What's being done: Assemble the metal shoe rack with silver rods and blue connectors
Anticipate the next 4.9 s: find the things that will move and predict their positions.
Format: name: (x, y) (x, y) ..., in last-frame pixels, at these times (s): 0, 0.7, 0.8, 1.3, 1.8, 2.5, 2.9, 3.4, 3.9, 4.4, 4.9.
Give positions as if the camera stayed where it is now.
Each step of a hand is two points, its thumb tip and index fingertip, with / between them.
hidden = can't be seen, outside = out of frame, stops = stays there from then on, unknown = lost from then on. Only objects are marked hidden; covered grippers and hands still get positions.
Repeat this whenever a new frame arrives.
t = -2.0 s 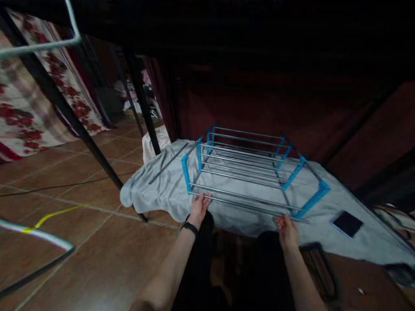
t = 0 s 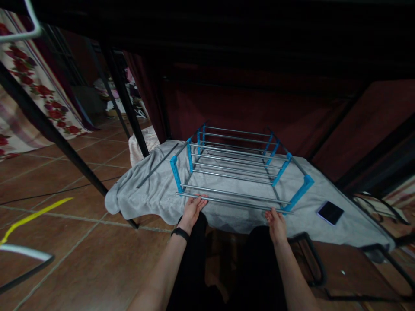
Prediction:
silver metal rod: (233, 203) (231, 202) (229, 203) (231, 203) (228, 203) (215, 200) (211, 200) (204, 199) (200, 198) (197, 196) (196, 197)
right hand: (272, 209)/(273, 213) (267, 208)/(268, 211) (266, 208)/(267, 211) (272, 210)/(277, 213) (273, 212)/(283, 212) (267, 210)/(269, 208) (262, 211)/(264, 208) unknown

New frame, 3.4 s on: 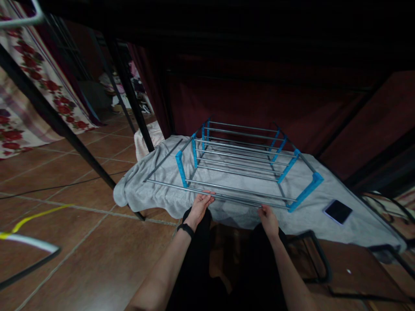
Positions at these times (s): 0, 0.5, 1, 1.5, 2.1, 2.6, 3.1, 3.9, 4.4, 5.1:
silver metal rod: (209, 194) (205, 193) (201, 191) (201, 192) (200, 191) (203, 189) (214, 188) (233, 199) (235, 202) (236, 205)
left hand: (211, 196)/(208, 193) (211, 196)/(208, 193) (212, 196)/(210, 192) (211, 196)/(209, 193) (212, 195)/(210, 192) (217, 191)/(216, 190) (226, 192)/(225, 190) (187, 186)/(184, 185) (186, 190)/(180, 187) (186, 200)/(190, 194)

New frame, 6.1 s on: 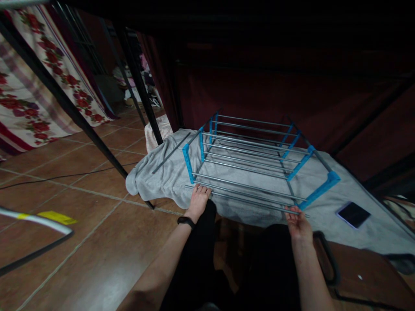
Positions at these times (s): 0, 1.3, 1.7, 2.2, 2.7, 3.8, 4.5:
silver metal rod: (242, 200) (240, 199) (241, 197) (240, 197) (240, 196) (240, 192) (239, 192)
left hand: (207, 194)/(212, 193) (213, 193)/(215, 192) (206, 191)/(209, 189) (196, 186)/(194, 181) (195, 184)/(189, 182) (210, 187)/(209, 185) (224, 193)/(223, 189)
right hand: (300, 213)/(300, 211) (301, 215)/(302, 212) (302, 214)/(301, 212) (301, 212)/(300, 211) (299, 209)/(298, 209) (293, 204)/(294, 206) (292, 205)/(292, 206)

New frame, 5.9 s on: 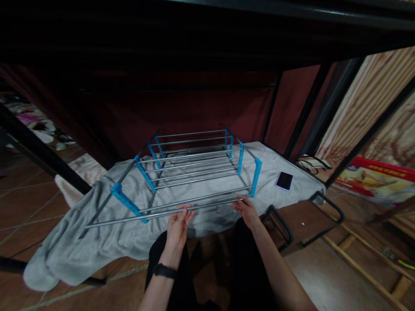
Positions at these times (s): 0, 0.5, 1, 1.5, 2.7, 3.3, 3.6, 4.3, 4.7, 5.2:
silver metal rod: (182, 210) (171, 208) (161, 208) (155, 208) (161, 200) (163, 194) (165, 186) (199, 171) (218, 181) (230, 191)
left hand: (187, 210)/(183, 207) (188, 206)/(184, 203) (185, 205)/(181, 202) (184, 205)/(180, 203) (184, 204)/(181, 200) (178, 203)/(180, 199) (184, 203)/(186, 198) (199, 203)/(202, 198) (209, 204)/(211, 200) (213, 208)/(217, 202)
right hand: (239, 201)/(240, 198) (233, 204)/(233, 200) (227, 208)/(228, 203) (227, 209)/(226, 204) (225, 216)/(223, 211) (224, 224)/(219, 219) (222, 222)/(218, 218) (224, 210)/(222, 208) (230, 202)/(228, 197) (236, 199)/(234, 192)

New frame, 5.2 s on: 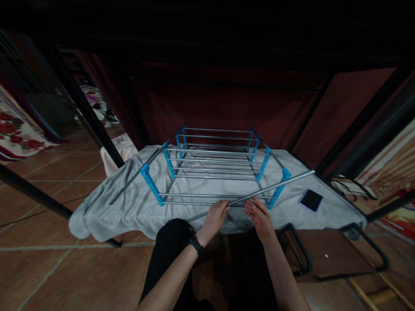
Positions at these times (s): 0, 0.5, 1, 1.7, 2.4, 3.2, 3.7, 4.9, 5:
silver metal rod: (248, 196) (252, 204) (255, 204) (243, 206) (229, 207) (223, 207) (225, 208) (221, 205) (219, 205)
left hand: (227, 209)/(232, 203) (230, 213)/(235, 209) (219, 213)/(224, 209) (193, 210)/(198, 207) (175, 213)/(181, 208) (163, 215)/(169, 211) (167, 215)/(172, 212) (164, 211)/(162, 205) (163, 212)/(161, 207)
right hand: (254, 206)/(253, 199) (255, 206)/(254, 200) (265, 204)/(266, 200) (262, 204)/(261, 200) (261, 205)/(261, 202) (264, 204)/(265, 205) (266, 205)/(268, 205) (261, 202)/(262, 201) (262, 202)/(262, 201)

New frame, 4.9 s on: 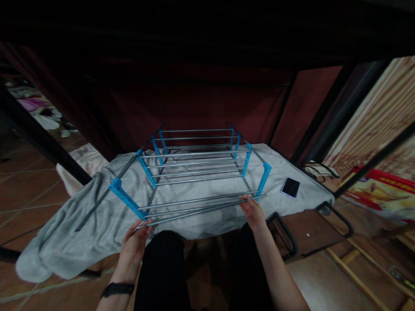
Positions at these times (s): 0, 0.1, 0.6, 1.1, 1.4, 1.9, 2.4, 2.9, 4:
silver metal rod: (209, 208) (207, 209) (205, 210) (202, 210) (201, 212) (197, 222) (194, 219) (201, 216) (205, 217)
left hand: (147, 227)/(143, 222) (146, 228)/(142, 223) (142, 228)/(133, 232) (135, 231)/(132, 229) (131, 233)/(129, 231) (138, 237)/(137, 234) (148, 232)/(146, 230) (160, 224)/(158, 222) (164, 219)/(162, 226)
right hand: (248, 198)/(249, 197) (249, 198)/(248, 197) (252, 197)/(251, 196) (249, 196)/(249, 197) (247, 196)/(247, 198) (248, 207)/(248, 207) (241, 207)/(244, 212) (242, 209)/(244, 209) (246, 211)/(247, 211)

